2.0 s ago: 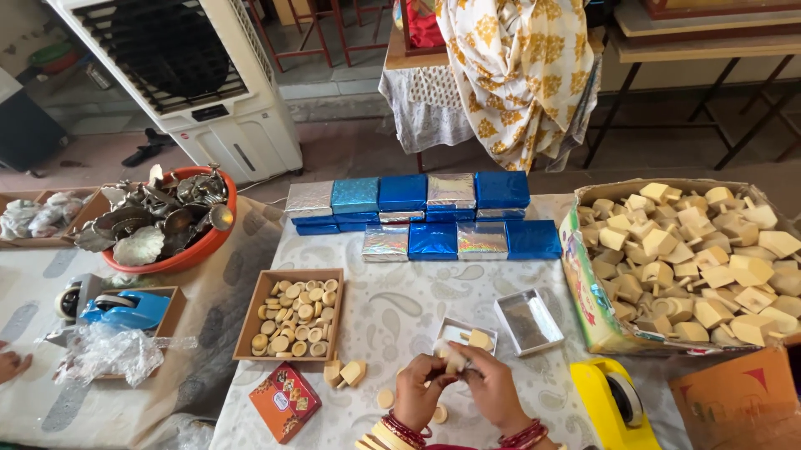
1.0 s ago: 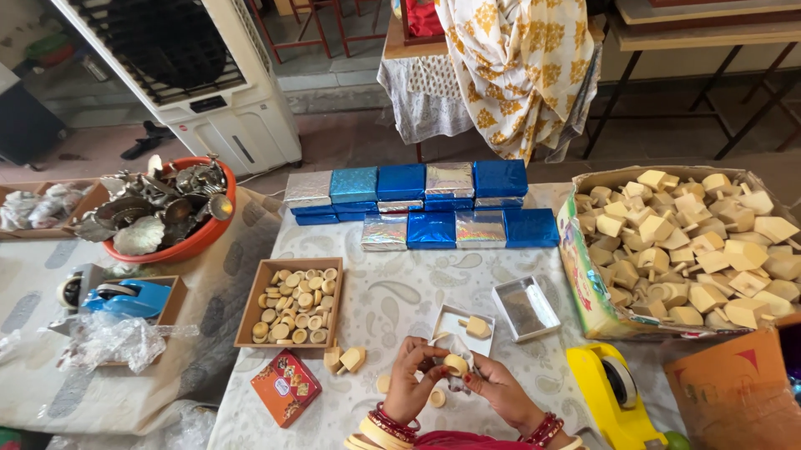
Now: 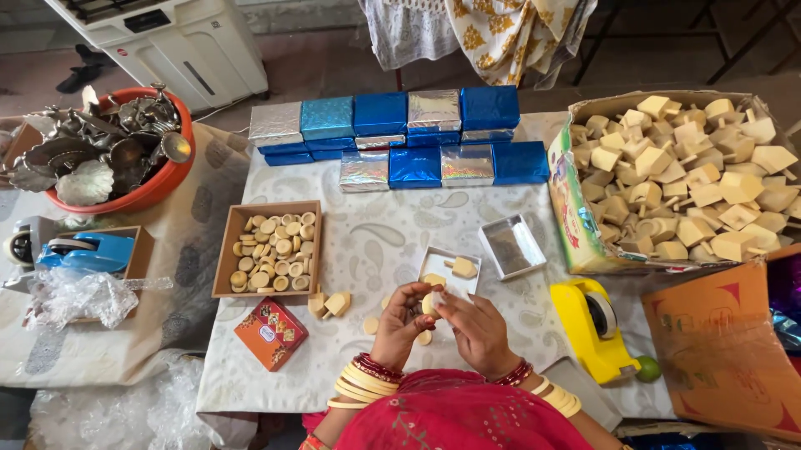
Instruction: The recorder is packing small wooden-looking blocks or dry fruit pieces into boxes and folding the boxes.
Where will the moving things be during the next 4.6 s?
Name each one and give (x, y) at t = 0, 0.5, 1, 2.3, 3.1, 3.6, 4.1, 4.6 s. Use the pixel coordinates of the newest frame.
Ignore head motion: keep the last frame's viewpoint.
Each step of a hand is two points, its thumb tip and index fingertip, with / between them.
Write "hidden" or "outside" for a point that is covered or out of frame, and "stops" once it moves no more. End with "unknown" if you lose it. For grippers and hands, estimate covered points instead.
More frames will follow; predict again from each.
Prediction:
round wooden disc: (432, 304) (437, 306) (426, 304) hidden (437, 301) (440, 302) (431, 302) (425, 265)
small white wiping cloth: (448, 304) (457, 316) (444, 315) (433, 298) (453, 312) (452, 304) (454, 310) (485, 320)
left hand: (434, 316)/(427, 294) (438, 319)/(438, 294) (423, 306)/(433, 293) (424, 305)/(427, 291) (440, 319)/(438, 305) (444, 316)/(439, 303) (436, 312)/(429, 296) (428, 273)/(423, 254)
right hand: (451, 316)/(439, 302) (449, 322)/(452, 305) (444, 328)/(442, 312) (444, 319)/(437, 301) (450, 307)/(446, 295) (451, 308)/(447, 291) (455, 315)/(453, 299) (490, 320)/(492, 312)

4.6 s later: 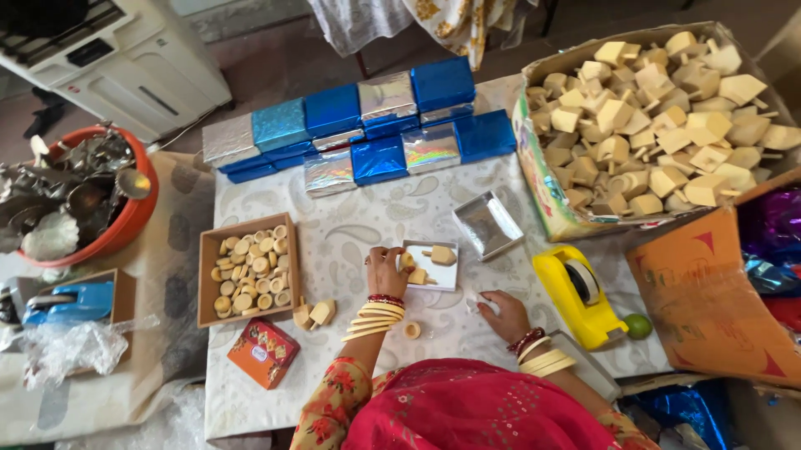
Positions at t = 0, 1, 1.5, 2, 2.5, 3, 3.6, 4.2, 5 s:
round wooden disc: (412, 330) (412, 330) (412, 330) (412, 330) hidden hidden (417, 304) (409, 301) (421, 298)
small white wiping cloth: (476, 305) (477, 303) (480, 301) (479, 300) (485, 300) (407, 304) (424, 306) (413, 305) (439, 312)
left hand: (412, 267)/(403, 249) (402, 248)/(403, 243) (433, 286)/(420, 262) (428, 285)/(412, 267) (416, 325)/(417, 313) (415, 301)/(414, 283) (420, 311)/(421, 293) (406, 305)/(411, 290) (417, 306)/(418, 286)
right hand: (481, 305)/(482, 295) (480, 305)/(481, 297) (481, 303)/(481, 294) (481, 304)/(481, 294) (480, 302)/(481, 294) (420, 311)/(409, 293) (428, 310)/(423, 291) (420, 316)/(411, 307) (439, 302)/(435, 298)

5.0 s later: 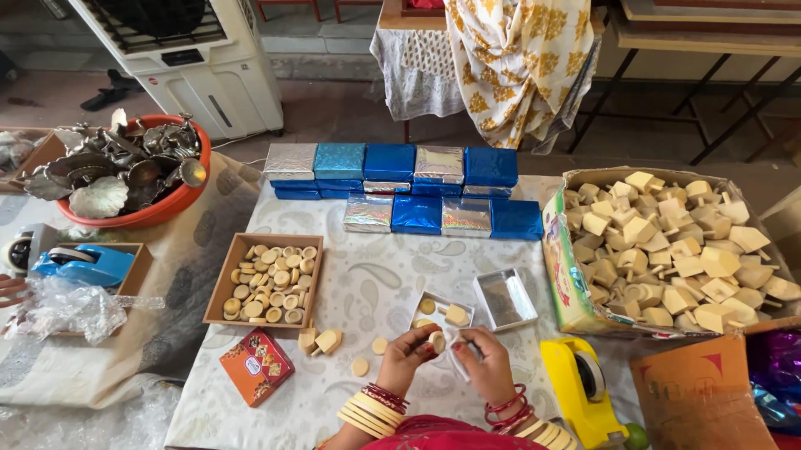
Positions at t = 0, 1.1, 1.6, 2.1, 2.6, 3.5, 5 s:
round wooden disc: (436, 340) (431, 349) (424, 358) (425, 360) (415, 342) hidden (417, 310)
small white wiping cloth: (457, 355) (441, 363) (429, 355) (432, 359) (434, 370) (423, 350) (423, 350)
empty silver-lined box tray: (507, 299) (507, 299) (507, 299) (507, 299) (507, 299) (507, 299) (511, 282)
left hand: (430, 346)/(435, 328) (431, 360)/(429, 342) (434, 367)/(423, 356) (432, 366)/(420, 354) (409, 349)/(409, 337) (399, 360)/(392, 358) (402, 359)/(405, 343)
right hand: (458, 345)/(454, 341) (440, 348)/(436, 336) (439, 356)/(435, 338) (438, 356)/(433, 335) (433, 369)/(431, 362) (463, 328)/(462, 320) (504, 320)/(495, 310)

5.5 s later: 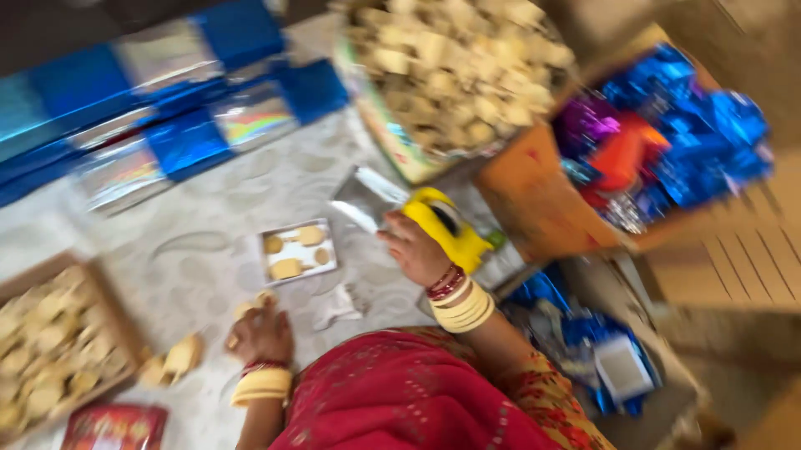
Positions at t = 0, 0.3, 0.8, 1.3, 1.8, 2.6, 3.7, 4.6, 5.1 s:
small white wiping cloth: (337, 306) (337, 306) (337, 306) (310, 336) hidden hidden hidden (252, 403) (251, 402)
red and orange printed box lid: (115, 429) (115, 429) (115, 429) outside (218, 380) (244, 380) (274, 384) (281, 339) (271, 372)
empty silver-lined box tray: (369, 201) (384, 215) stops
left hand: (283, 316)/(269, 300) (216, 336)/(203, 322) (190, 360)/(140, 397) (145, 398)/(94, 438) (239, 353)/(258, 310) (250, 328)/(283, 295) (261, 329)/(264, 311) (268, 319)/(285, 294) (237, 326)/(290, 296)
right hand: (394, 246)/(381, 229) (467, 247)/(461, 238) (437, 294)/(425, 287) (360, 310)/(347, 309) (287, 342)/(270, 341) (294, 357)/(276, 361) (337, 292)/(324, 282) (303, 343)/(277, 343) (298, 335)/(267, 342)

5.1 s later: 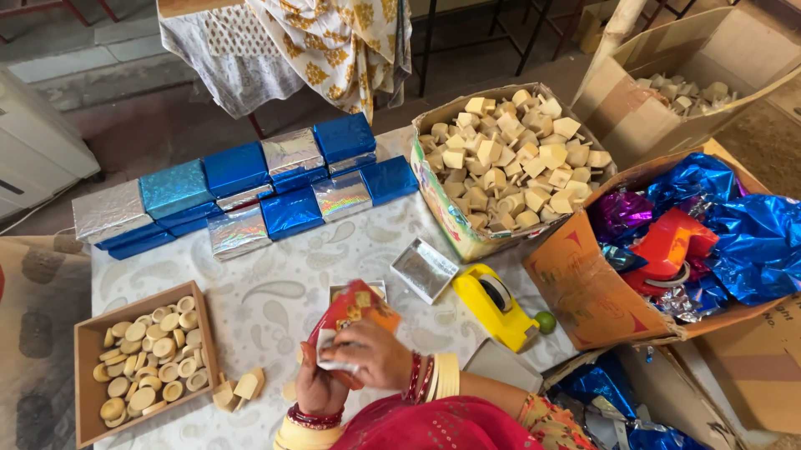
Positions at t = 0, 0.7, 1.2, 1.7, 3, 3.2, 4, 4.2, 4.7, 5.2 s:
small white wiping cloth: (333, 350) (355, 299) (341, 340) (344, 358) (372, 357) (316, 356) (405, 350) stops
red and orange printed box lid: (352, 325) (347, 345) (331, 320) (364, 337) (310, 326) (353, 316) (374, 344) (374, 332) (368, 300) (360, 302)
left hand: (298, 343)/(343, 324) (308, 340)/(335, 316) (271, 337)/(307, 306) (329, 351)/(347, 334) (281, 342)/(289, 321) (306, 335)/(323, 316) (324, 332)/(334, 325) (329, 315)/(343, 310) (346, 313)/(334, 306) (335, 316)/(329, 310)
right hand: (349, 354)/(326, 352) (366, 309)/(348, 291) (370, 353)/(346, 344) (364, 348)/(342, 337) (364, 353)/(354, 353) (335, 366)/(310, 350) (418, 315)/(408, 313) (398, 325)/(390, 309) (389, 299)/(396, 279) (377, 307)/(390, 270)

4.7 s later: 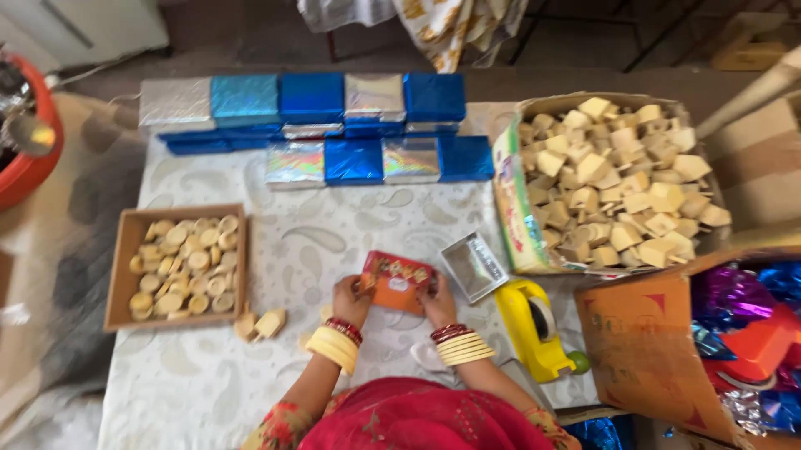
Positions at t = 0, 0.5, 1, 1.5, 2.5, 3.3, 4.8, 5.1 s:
small white wiping cloth: (428, 357) (428, 357) (428, 357) (428, 357) (428, 357) (428, 357) hidden (396, 299)
red and orange printed box lid: (397, 283) (389, 281) (387, 287) (383, 290) (388, 245) (399, 246) stops
empty silver-lined box tray: (474, 267) (474, 267) (474, 267) (474, 267) (474, 267) (474, 267) (395, 313) (390, 330)
left hand: (371, 288)/(362, 277) (358, 286)/(354, 277) (364, 272)/(365, 255) (359, 279)/(357, 258) (341, 338)/(345, 321) (345, 326)/(346, 317) (408, 352)/(395, 285) (370, 323)/(401, 285)
right hand: (418, 287)/(431, 268) (405, 293)/(429, 261) (405, 304)/(410, 272) (404, 322)/(405, 269) (405, 267)/(406, 236) (454, 315)/(462, 291) (403, 333)/(392, 320) (394, 336)/(384, 318)

